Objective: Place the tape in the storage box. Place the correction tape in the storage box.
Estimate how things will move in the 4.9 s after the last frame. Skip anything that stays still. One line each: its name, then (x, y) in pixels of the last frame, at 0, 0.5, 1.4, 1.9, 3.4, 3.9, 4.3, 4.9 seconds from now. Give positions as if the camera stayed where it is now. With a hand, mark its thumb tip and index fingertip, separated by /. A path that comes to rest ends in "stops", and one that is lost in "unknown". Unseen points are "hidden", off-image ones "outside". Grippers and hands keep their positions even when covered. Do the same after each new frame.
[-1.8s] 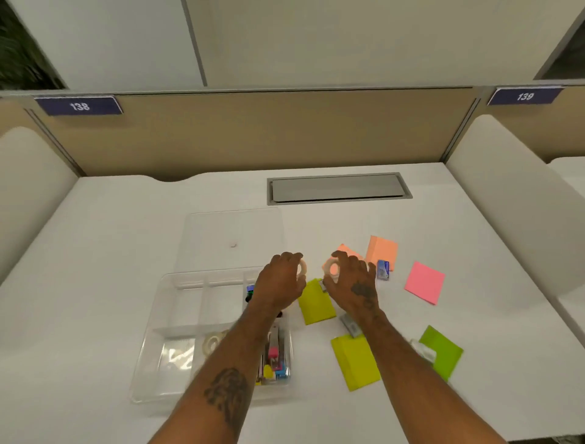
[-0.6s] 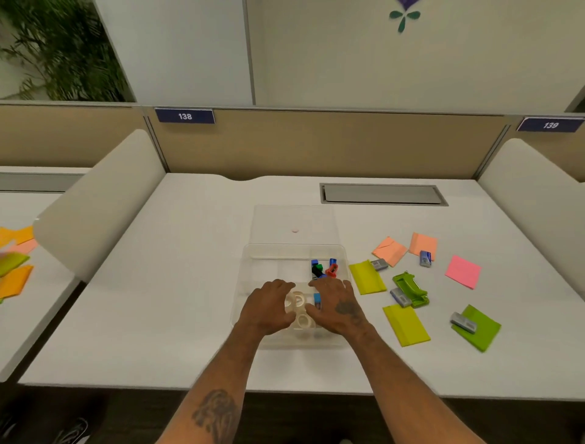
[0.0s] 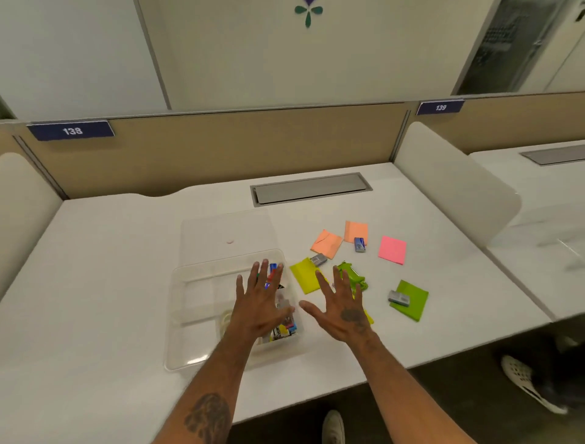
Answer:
small grey correction tape pack: (342, 288) (342, 288) (282, 278) (244, 271) hidden (242, 283) stops
small grey correction tape pack: (399, 298) (396, 291) (391, 278) (288, 255) hidden (228, 295) stops
small grey-blue correction tape pack: (318, 260) (318, 260) (318, 260) (318, 260) hidden hidden (327, 259) (311, 240)
small blue correction tape pack: (359, 244) (359, 244) (359, 244) (359, 244) (359, 244) (359, 244) (357, 246) (345, 237)
left hand: (295, 303)/(277, 262) (355, 294)/(335, 261) (350, 285)/(336, 274) (253, 273)/(241, 257) (274, 253)/(259, 227) (333, 251)/(324, 230) (330, 260)/(324, 248) (312, 242)/(308, 238)
right hand: (304, 301)/(321, 269) (392, 307)/(397, 280) (392, 281)/(398, 263) (291, 254)/(288, 244) (298, 250)/(306, 231) (351, 245)/(354, 230) (353, 246)/(357, 232) (347, 243)/(346, 228)

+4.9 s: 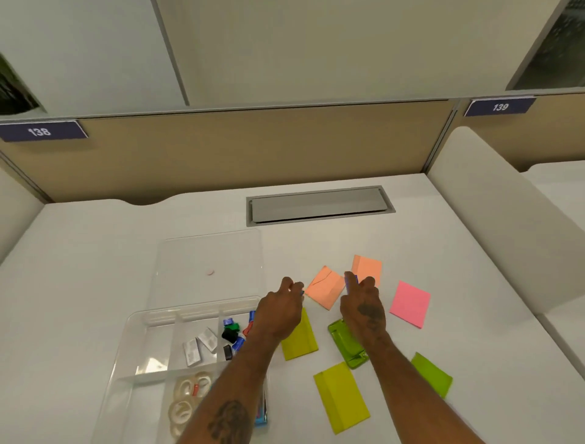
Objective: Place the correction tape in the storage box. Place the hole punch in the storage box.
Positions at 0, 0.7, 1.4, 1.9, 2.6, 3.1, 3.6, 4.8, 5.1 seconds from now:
small grey-blue correction tape pack: (301, 291) (149, 335) hidden hidden hidden hidden hidden hidden hidden
small blue correction tape pack: (348, 283) (195, 319) hidden hidden hidden hidden hidden hidden hidden
green hole punch: (346, 344) (346, 344) (346, 344) (346, 344) (351, 341) (302, 338) (143, 394) (138, 422) (142, 420)
left hand: (300, 295)/(298, 285) (154, 333)/(155, 325) (218, 326)/(203, 290) (321, 317)/(309, 281) (353, 331)/(347, 322) (296, 320)/(301, 313) (130, 356)/(139, 352) outside/(103, 382) (142, 441)/(124, 360)
right hand: (348, 296)/(350, 273) (186, 332)/(192, 305) (246, 321)/(270, 287) (339, 317)/(356, 299) (362, 340)/(363, 326) (297, 327)/(300, 308) (149, 374)/(160, 363) (141, 405)/(139, 381) (154, 388)/(174, 350)

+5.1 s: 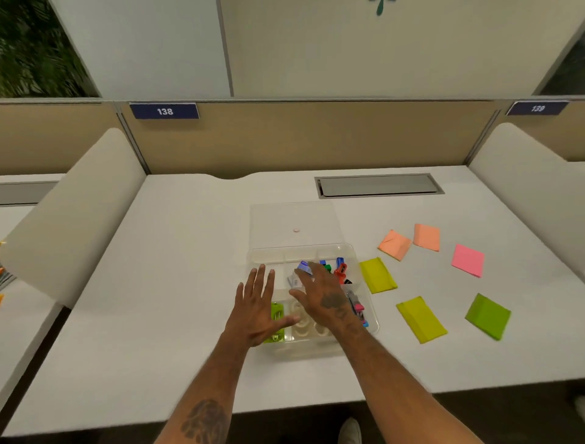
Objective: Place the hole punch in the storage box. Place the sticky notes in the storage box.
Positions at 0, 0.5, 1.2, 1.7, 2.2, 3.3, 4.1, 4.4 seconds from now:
yellow sticky note pad: (421, 319) (421, 319) (421, 319) (426, 322) (416, 303) (243, 258) (247, 262) (265, 259)
green sticky note pad: (488, 316) (488, 316) (488, 316) (480, 322) (470, 297) (279, 254) (263, 273) (263, 273)
left hand: (298, 317)/(270, 269) (386, 306)/(363, 256) (444, 337)/(425, 292) (439, 341)/(421, 289) (423, 311)/(406, 270) (229, 244)/(236, 251) (234, 246)/(239, 251) (257, 247)/(253, 246)
right hand: (292, 291)/(298, 269) (392, 285)/(404, 263) (476, 316)/(484, 292) (481, 325)/(488, 294) (471, 295)/(471, 283) (300, 247)/(295, 242) (267, 235)/(267, 238) (268, 246)/(268, 240)

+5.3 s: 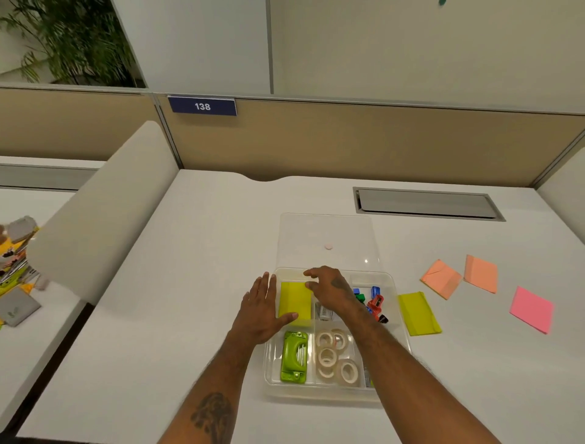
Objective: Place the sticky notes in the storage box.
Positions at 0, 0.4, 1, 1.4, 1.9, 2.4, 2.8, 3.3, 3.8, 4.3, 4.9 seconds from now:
yellow sticky note pad: (419, 313) (419, 313) (419, 313) (433, 314) (433, 324) (447, 291) (375, 268) (278, 277) (256, 283) (285, 288) (297, 298)
pink sticky note pad: (531, 309) (531, 309) (531, 309) (524, 304) (519, 318) (499, 278) (417, 264) (315, 271) (293, 300) (285, 303) (285, 303)
left hand: (296, 311)/(271, 274) (357, 299)/(338, 256) (449, 329)/(438, 281) (438, 333)/(427, 286) (435, 321)/(435, 285) (437, 277)/(428, 272) (361, 261)/(357, 251) (268, 255)/(267, 259) (244, 255)/(249, 266) (279, 257)/(279, 264) (296, 316)/(273, 273)
right hand: (306, 281)/(305, 273) (392, 276)/(405, 261) (505, 306)/(529, 291) (522, 312)/(533, 289) (524, 319)/(535, 296) (525, 272)/(520, 274) (442, 264)/(433, 255) (334, 261)/(327, 252) (303, 286)/(294, 281) (290, 274)/(289, 262) (309, 280)/(303, 276)

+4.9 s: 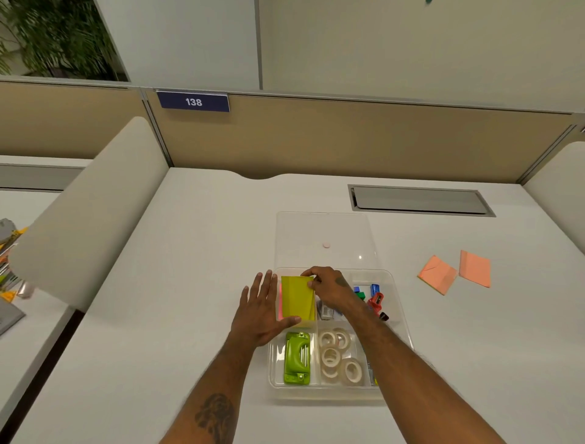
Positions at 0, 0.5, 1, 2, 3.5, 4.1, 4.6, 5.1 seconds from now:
yellow sticky note pad: (298, 298) (310, 302) stops
creased orange sticky note pad: (437, 274) (437, 274) (437, 274) (441, 272) (292, 248) (269, 258) (295, 271) (295, 291)
orange sticky note pad: (474, 268) (474, 268) (474, 268) (472, 275) (333, 265) (295, 298) (294, 307) hidden
left hand: (299, 317)/(273, 274) (308, 301)/(282, 261) (417, 276)/(400, 241) (452, 289)/(424, 260) (277, 245)/(278, 245) (252, 257)/(254, 257) (286, 268)/(281, 268) (303, 318)/(274, 272)
right hand: (310, 280)/(303, 276) (332, 268)/(332, 257) (439, 266)/(448, 249) (473, 282)/(482, 256) (347, 256)/(343, 252) (305, 280)/(299, 275) (299, 260)/(296, 247) (302, 276)/(296, 264)

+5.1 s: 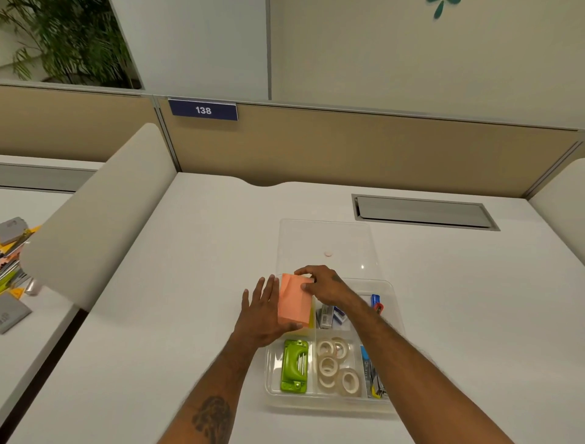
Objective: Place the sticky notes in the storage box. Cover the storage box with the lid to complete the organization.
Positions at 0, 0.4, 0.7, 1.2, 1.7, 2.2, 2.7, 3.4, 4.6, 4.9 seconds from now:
clear plastic box lid: (327, 252) (327, 252) (327, 252) (327, 252) (329, 251) (345, 221) (344, 259) (334, 331) stops
left hand: (301, 325)/(274, 278) (302, 325)/(274, 274) (306, 298)/(278, 260) (307, 247)/(282, 239) (308, 227)/(281, 230) (267, 187)/(282, 201) (275, 255)/(267, 237) (267, 333)/(268, 313) (274, 320)/(268, 305) (277, 277)/(278, 298)
right hand: (302, 283)/(297, 272) (305, 285)/(300, 276) (331, 260)/(332, 251) (364, 250)/(376, 243) (365, 235)/(376, 236) (445, 207)/(406, 216) (411, 265)/(414, 255) (406, 337)/(406, 325) (406, 330)/(407, 323) (401, 293)/(393, 306)

